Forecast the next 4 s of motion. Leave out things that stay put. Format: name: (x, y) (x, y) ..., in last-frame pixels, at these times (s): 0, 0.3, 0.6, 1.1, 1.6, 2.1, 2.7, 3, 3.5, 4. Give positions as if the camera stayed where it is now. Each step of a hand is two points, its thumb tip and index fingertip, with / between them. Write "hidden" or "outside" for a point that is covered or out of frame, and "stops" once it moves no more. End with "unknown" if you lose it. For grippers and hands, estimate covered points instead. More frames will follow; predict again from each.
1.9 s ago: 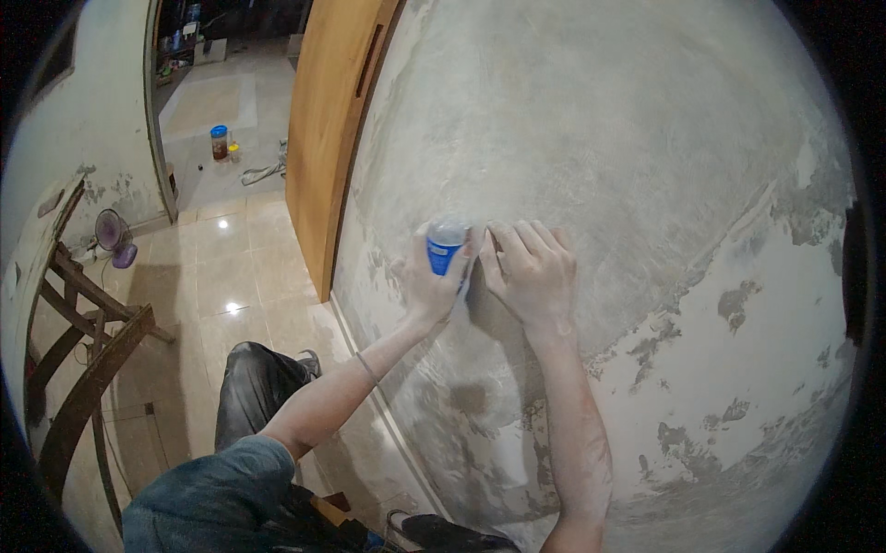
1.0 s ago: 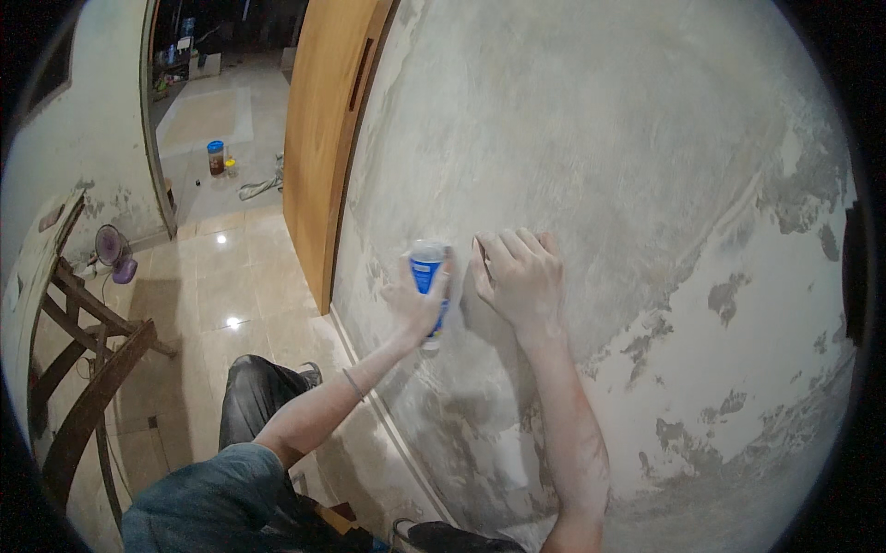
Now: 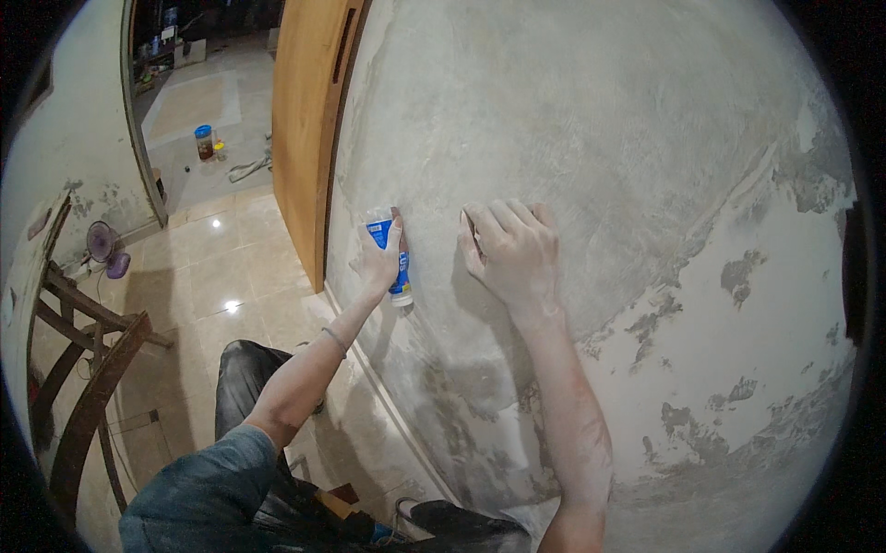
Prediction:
blue-labelled plastic bottle with sandpaper: (389, 253) (429, 253) (410, 251) (392, 272) (414, 276) (394, 269) (409, 270) (420, 291) (414, 298) (406, 301)
left hand: (403, 223)/(377, 222) (446, 243)/(417, 222) (429, 230)/(402, 222) (410, 247)/(384, 244) (431, 247)/(405, 242) (409, 240)/(381, 242) (426, 270)/(399, 257) (432, 290)/(406, 271) (429, 307)/(407, 281) (414, 293)/(394, 286)
right hand: (467, 221)/(469, 217) (463, 223)/(467, 219) (463, 224)/(466, 221) (458, 232)/(467, 229) (457, 229)/(463, 229) (452, 234)/(457, 236) (461, 239)/(464, 241) (446, 244)/(449, 242) (411, 252)/(412, 242) (406, 256)/(410, 251)

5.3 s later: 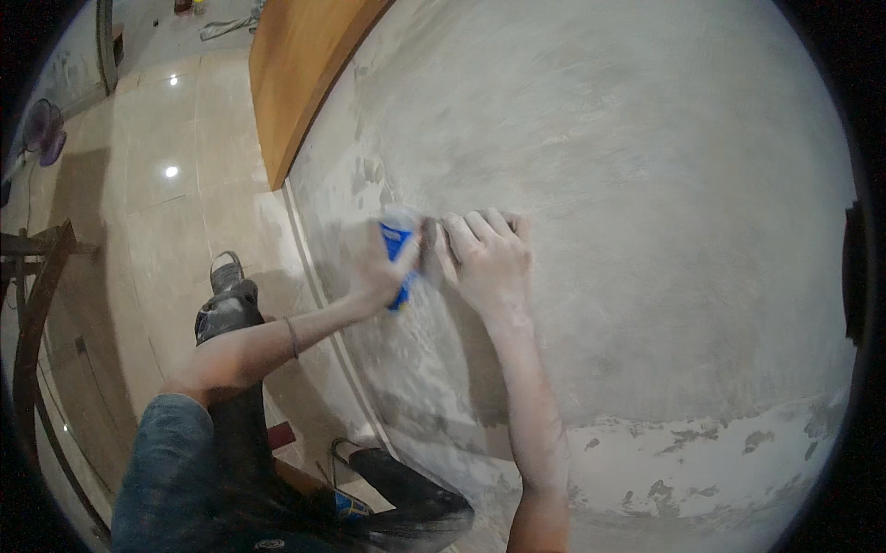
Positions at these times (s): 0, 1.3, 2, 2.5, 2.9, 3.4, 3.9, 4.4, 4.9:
blue-labelled plastic bottle with sandpaper: (400, 259) (382, 228) (417, 316) (414, 309) (400, 289) (402, 295) (407, 320) (416, 336) (414, 348)
left hand: (409, 230)/(377, 220) (391, 209)/(354, 213) (428, 283)/(402, 288) (425, 291)/(388, 287) (416, 260)/(377, 270) (417, 272)/(380, 279) (418, 294)/(383, 305) (420, 299)/(393, 318) (405, 289)/(402, 312)
right hand: (446, 229)/(452, 227) (421, 288)/(418, 280) (426, 375)/(431, 369) (425, 345)/(406, 350) (415, 326)/(400, 344) (416, 333)/(397, 350) (420, 342)/(405, 367) (420, 360)/(415, 382) (403, 381)/(414, 388)

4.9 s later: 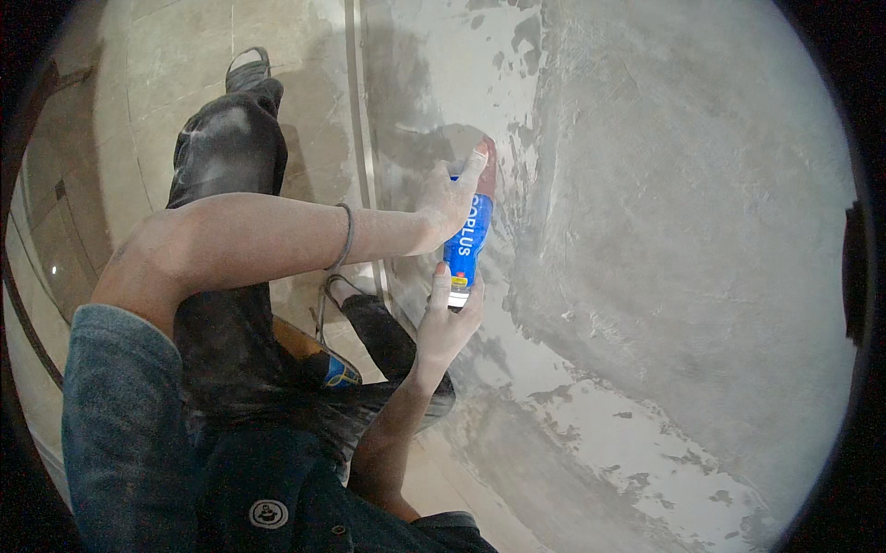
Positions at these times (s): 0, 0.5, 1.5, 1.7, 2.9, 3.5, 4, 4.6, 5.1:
blue-labelled plastic bottle with sandpaper: (468, 225) (462, 232) (465, 225) (463, 226) (475, 200) (500, 186) (499, 164) (500, 166) (486, 156)
left hand: (484, 151)/(461, 171) (479, 159)/(462, 178) (477, 155)/(443, 167) (482, 161)/(445, 183) (485, 139)/(441, 163) (512, 124)/(487, 143) (512, 108)/(488, 122) (516, 123)/(494, 123) (494, 101)/(478, 99)
right hand: (445, 264)/(451, 272) (434, 261)/(445, 267) (461, 247)/(447, 267) (465, 254)/(449, 274) (484, 221)/(467, 251) (502, 216)/(480, 236) (506, 191)/(480, 224) (495, 185)/(476, 215) (469, 172)/(463, 192)

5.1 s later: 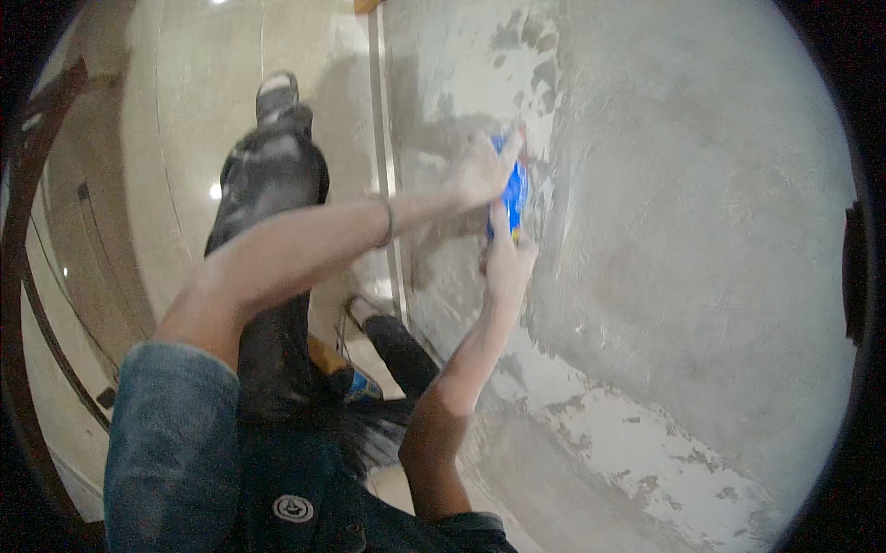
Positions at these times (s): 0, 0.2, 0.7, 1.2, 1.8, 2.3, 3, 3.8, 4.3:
blue-labelled plastic bottle with sandpaper: (508, 187) (504, 162) (493, 153) (499, 155) (508, 137) (515, 160) (507, 137) (516, 114) (509, 104)
left hand: (515, 135)/(500, 131) (511, 113)/(494, 113) (505, 122)/(486, 106) (517, 109)/(502, 105) (511, 104)/(503, 95) (518, 107)/(519, 81) (513, 96)/(509, 81) (517, 83)/(511, 76) (527, 84)/(513, 75)
right hand: (493, 202)/(487, 220) (491, 169)/(481, 193) (486, 172)/(473, 193) (488, 165)/(470, 191) (501, 153)/(485, 174) (504, 158)/(484, 182) (504, 140)/(483, 166) (513, 121)/(489, 147) (513, 117)/(487, 150)

